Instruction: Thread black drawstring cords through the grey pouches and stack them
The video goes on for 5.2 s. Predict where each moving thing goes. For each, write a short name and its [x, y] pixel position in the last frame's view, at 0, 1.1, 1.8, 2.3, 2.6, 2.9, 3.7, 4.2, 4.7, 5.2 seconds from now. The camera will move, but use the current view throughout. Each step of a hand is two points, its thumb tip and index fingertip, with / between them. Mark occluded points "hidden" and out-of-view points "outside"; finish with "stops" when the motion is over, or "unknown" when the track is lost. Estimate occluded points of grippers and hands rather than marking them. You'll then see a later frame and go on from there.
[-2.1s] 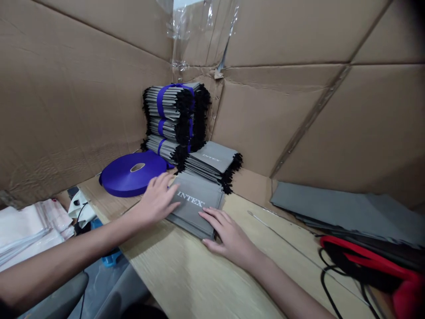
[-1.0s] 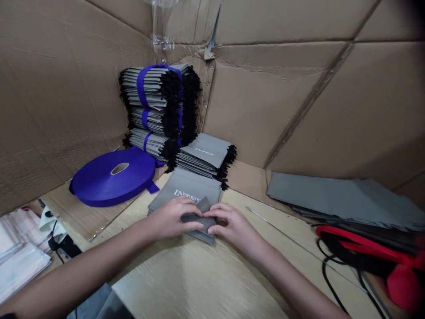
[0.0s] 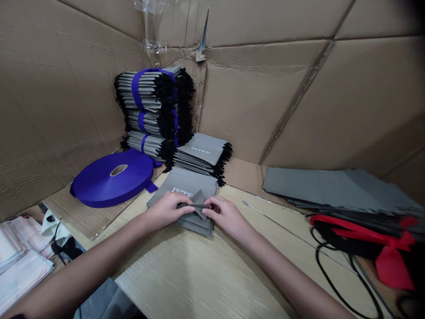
stack of grey INTEX pouches: [185, 197] [186, 197] [186, 197] [186, 196] [186, 196] [186, 196] [189, 198] [186, 195] [185, 199] [211, 168]
left hand: [196, 211]/[195, 211] [196, 209]/[192, 215] [196, 220]/[196, 216] [196, 217]/[196, 214] [196, 218]/[197, 215] [195, 215]/[197, 213] [182, 187]/[180, 184] [185, 207]/[193, 201] [189, 229]/[200, 219] [224, 228]/[237, 198]
right hand: [202, 211]/[204, 211] [200, 222]/[202, 213] [204, 214]/[204, 215] [201, 215]/[202, 214] [200, 222]/[201, 216] [200, 223]/[199, 214] [224, 203]/[220, 193] [200, 231]/[193, 228] [250, 203]/[241, 204] [318, 206]/[303, 199]

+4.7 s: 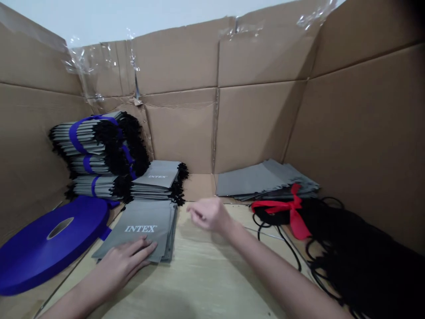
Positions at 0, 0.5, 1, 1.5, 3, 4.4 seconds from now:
stack of grey INTEX pouches: [141, 231] [151, 214] stops
batch of grey INTEX pouches: [247, 180] [247, 180] [244, 177] stops
left hand: [147, 262]/[158, 246] [175, 246]/[180, 212] [235, 189]/[247, 186] [234, 191]/[238, 187] [225, 189]/[243, 179] [234, 193]/[245, 189]
right hand: [194, 212]/[190, 215] [250, 195]/[241, 193] [257, 180]/[251, 176] [250, 180]/[249, 180] [266, 192]/[259, 182] [268, 182]/[262, 172]

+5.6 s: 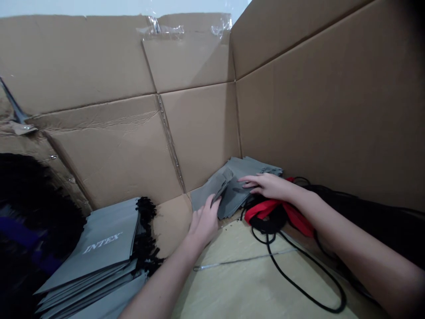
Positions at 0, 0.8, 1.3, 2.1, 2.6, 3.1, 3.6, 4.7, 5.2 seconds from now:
batch of grey INTEX pouches: [214, 189] [215, 189] [211, 189] [229, 170] [223, 241] outside outside outside hidden
left hand: [215, 213]/[221, 198] [221, 214]/[224, 204] [207, 213]/[221, 192] [209, 186]/[185, 166] [193, 260]/[176, 240] unknown
right hand: [252, 191]/[237, 184] [243, 185]/[238, 188] [257, 187]/[248, 186] [257, 161]/[256, 140] [284, 224]/[254, 209] outside/[262, 236] [297, 306]/[278, 216] outside outside

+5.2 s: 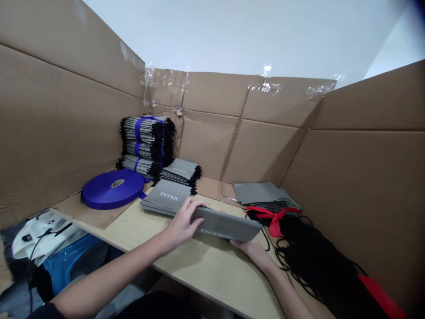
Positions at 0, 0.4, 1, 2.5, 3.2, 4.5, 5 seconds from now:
batch of grey INTEX pouches: [222, 227] [240, 254] [211, 259] [175, 181] [174, 191] [177, 188] [178, 188]
left hand: [202, 218]/[206, 207] [199, 240]/[216, 237] [167, 274]/[188, 247] [159, 178]/[168, 173] [180, 184]/[183, 171] [179, 188]/[187, 187] [179, 187]/[185, 187]
right hand: [230, 237]/[229, 227] [233, 245]/[224, 229] [238, 248]/[222, 229] [190, 177]/[187, 170] [187, 186]/[187, 174] [186, 189]/[183, 182] [186, 186]/[183, 180]

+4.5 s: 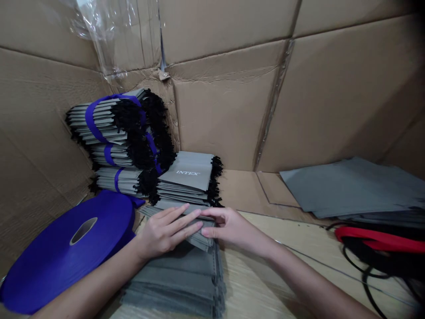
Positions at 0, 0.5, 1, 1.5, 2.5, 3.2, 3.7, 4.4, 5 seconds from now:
batch of grey INTEX pouches: [181, 236] [183, 233] [183, 234] [183, 234] [185, 232] [184, 233] [184, 232] [185, 232] [188, 251]
left hand: [186, 232]/[202, 225] [185, 232]/[199, 225] [184, 232]/[200, 224] [184, 232]/[198, 224] [184, 230]/[200, 223] [184, 228]/[200, 222] [183, 228]/[200, 221] [183, 226]/[199, 221] [191, 223]/[191, 194]
right hand: [202, 235]/[191, 214] [200, 227]/[191, 207] [200, 218]/[193, 213] [204, 235]/[195, 218] [208, 218]/[197, 209] [208, 234]/[194, 209] [207, 236]/[194, 205] [208, 229]/[195, 205] [205, 236]/[200, 200]

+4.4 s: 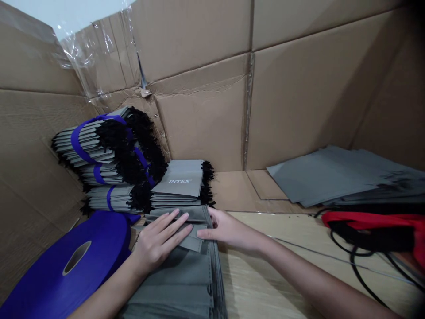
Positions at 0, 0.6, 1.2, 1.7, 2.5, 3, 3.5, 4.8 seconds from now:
stack of grey INTEX pouches: [173, 294] [173, 294] [177, 304] [181, 313] outside outside outside outside
batch of grey INTEX pouches: [177, 241] [183, 260] [175, 259] [180, 258] [181, 260] [176, 283] [175, 270] [171, 277]
left hand: [176, 236]/[191, 228] [185, 231]/[181, 202] [143, 237]/[150, 223] [162, 230]/[159, 202] [208, 266]/[193, 225] [173, 270]/[178, 237] outside/[149, 293] outside/[163, 288]
right hand: [198, 234]/[186, 213] [198, 242]/[190, 207] [206, 223]/[212, 208] [213, 227]/[212, 203] [217, 223]/[216, 202] [238, 282]/[224, 260] outside/[198, 287] outside/[199, 289]

